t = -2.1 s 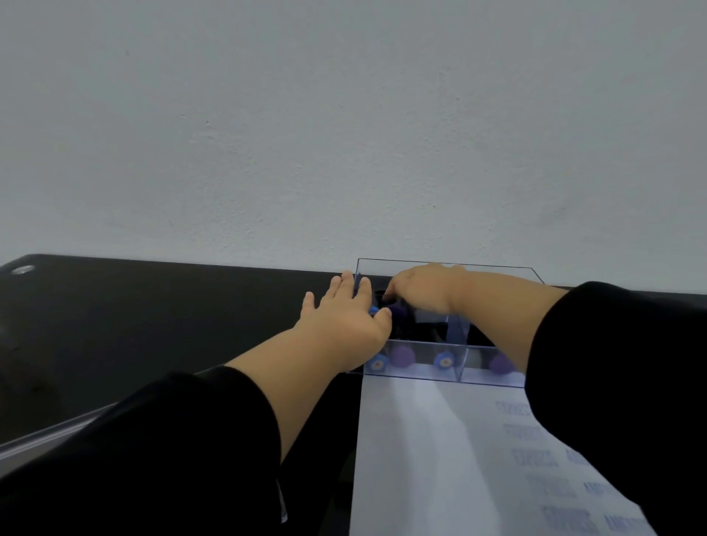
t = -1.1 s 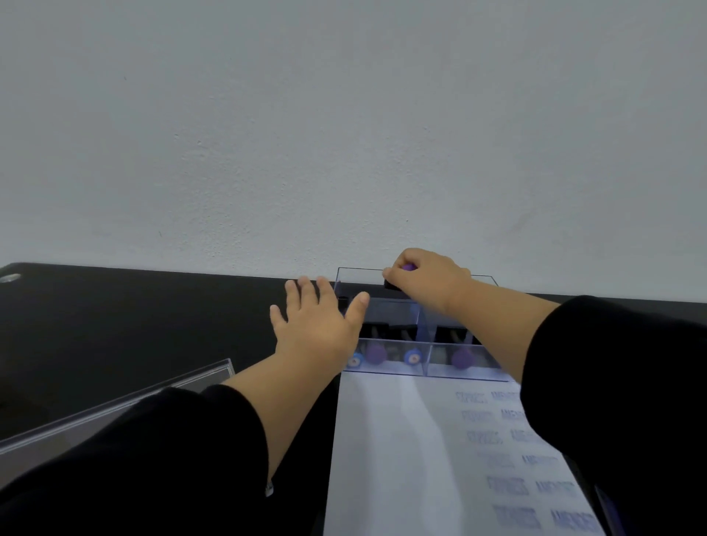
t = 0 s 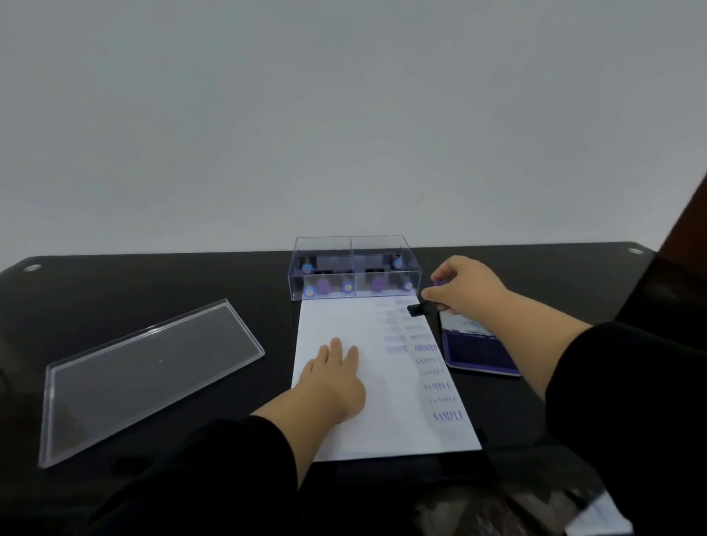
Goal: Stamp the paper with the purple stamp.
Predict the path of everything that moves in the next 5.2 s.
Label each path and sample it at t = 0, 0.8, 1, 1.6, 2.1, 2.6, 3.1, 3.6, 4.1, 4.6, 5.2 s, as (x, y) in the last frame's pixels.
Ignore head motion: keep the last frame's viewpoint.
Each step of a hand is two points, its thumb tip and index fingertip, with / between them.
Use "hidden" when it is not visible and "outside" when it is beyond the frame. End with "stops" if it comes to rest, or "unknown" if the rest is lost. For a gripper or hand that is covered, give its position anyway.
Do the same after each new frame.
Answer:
black rubber stamp with purple cap: (430, 298) (476, 334) (474, 334) (474, 336) (475, 337) (463, 326) (399, 341) (401, 342) (400, 346) (441, 322) (454, 325)
right hand: (420, 290)/(430, 282) (469, 325)/(473, 326) (467, 327)/(472, 325) (470, 337)/(474, 327) (475, 341)/(474, 326) (459, 331)/(463, 312) (390, 345)/(392, 321) (392, 344)/(395, 319) (393, 346)/(394, 326) (427, 321)/(446, 307) (437, 322)/(461, 306)

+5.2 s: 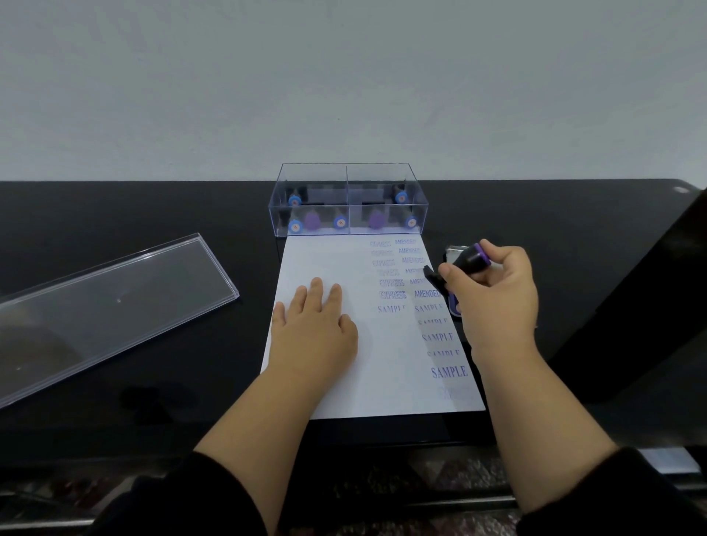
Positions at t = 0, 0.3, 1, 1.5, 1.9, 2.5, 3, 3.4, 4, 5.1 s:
black rubber stamp with purple cap: (464, 264) (465, 265) (488, 263) (499, 277) (497, 279) (489, 273) (427, 287) (404, 297) (400, 302) (450, 274)
right hand: (443, 261)/(474, 242) (446, 261)/(477, 242) (469, 262)/(494, 242) (488, 279)/(497, 261) (489, 282)/(493, 265) (481, 276)/(489, 259) (410, 289)/(420, 273) (390, 300)/(396, 276) (389, 303)/(392, 282) (429, 275)/(452, 253)

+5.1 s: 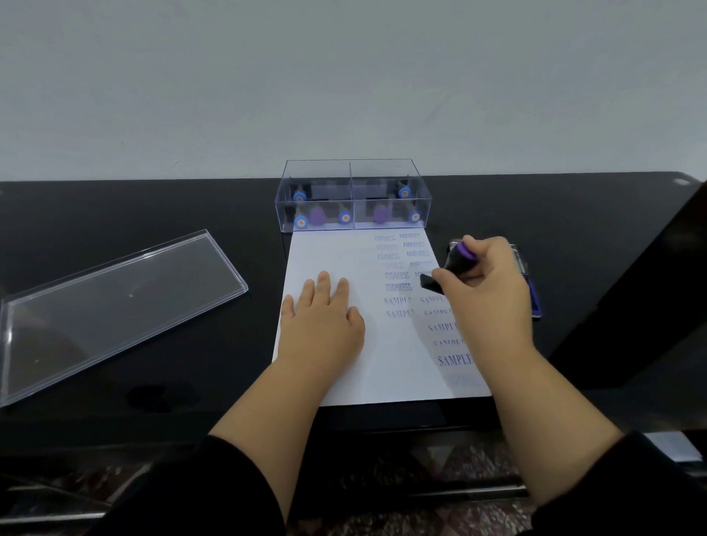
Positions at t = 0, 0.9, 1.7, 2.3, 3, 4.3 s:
black rubber stamp with purple cap: (455, 264) (460, 265) (462, 264) (472, 259) (505, 269) (434, 291)
right hand: (435, 266)/(457, 244) (436, 266)/(462, 243) (437, 266)/(463, 243) (451, 260)/(475, 238) (498, 272)/(501, 256) (420, 300)/(427, 273)

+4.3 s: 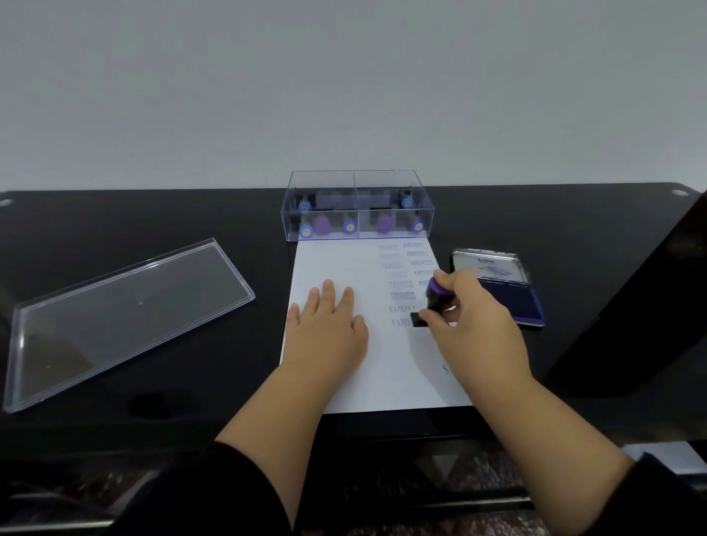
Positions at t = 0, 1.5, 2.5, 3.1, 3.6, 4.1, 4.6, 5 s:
black rubber stamp with purple cap: (437, 301) (428, 311) (483, 282) (484, 283) (485, 282) (508, 273) (517, 273) (506, 282)
right hand: (424, 309)/(431, 283) (413, 320)/(419, 292) (459, 288)/(486, 263) (459, 287)/(488, 264) (460, 286)/(489, 263) (486, 280)/(510, 258) (506, 282)/(517, 257) (501, 291)/(502, 265)

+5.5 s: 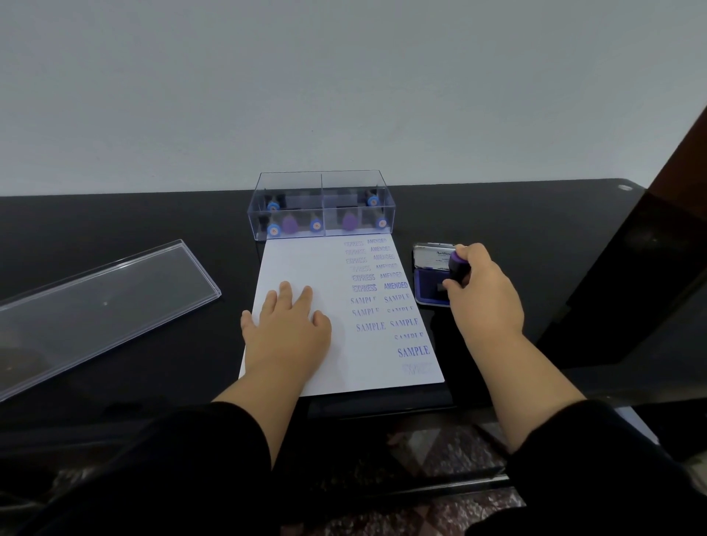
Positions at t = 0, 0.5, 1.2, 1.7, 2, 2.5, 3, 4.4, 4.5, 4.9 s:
black rubber stamp with purple cap: (457, 271) (458, 271) (397, 300) (378, 320) (378, 320) (377, 320) (435, 277) (439, 272) (438, 272) (451, 260)
right hand: (454, 279)/(454, 255) (451, 278)/(455, 257) (384, 310)/(390, 280) (368, 328)/(369, 299) (368, 328)/(368, 301) (367, 329)/(367, 302) (414, 287)/(433, 261) (415, 280)/(436, 252) (416, 280)/(437, 254) (434, 269)/(452, 243)

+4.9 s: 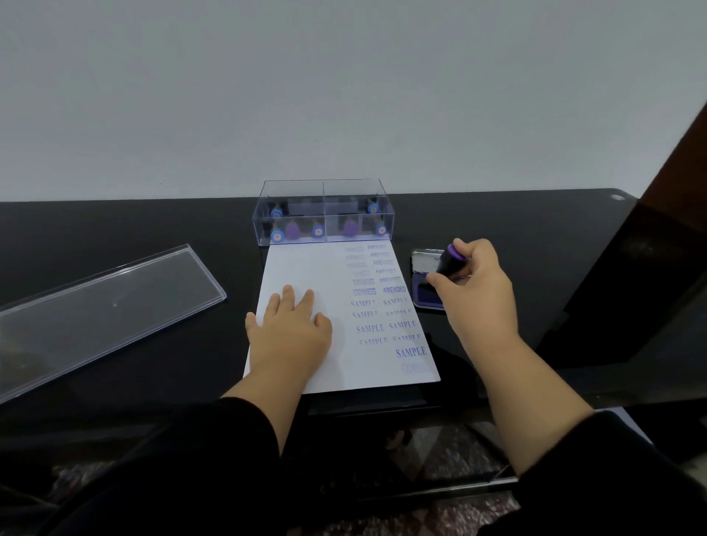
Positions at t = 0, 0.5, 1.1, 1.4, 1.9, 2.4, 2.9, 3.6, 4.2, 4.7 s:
black rubber stamp with purple cap: (449, 265) (457, 271) (451, 276) (451, 277) (410, 301) (387, 329) (384, 336) stops
right hand: (432, 274)/(449, 249) (449, 278)/(454, 256) (447, 283)/(450, 262) (448, 282)/(449, 261) (397, 308)/(403, 282) (374, 338)/(380, 309) (371, 344)/(373, 319) stops

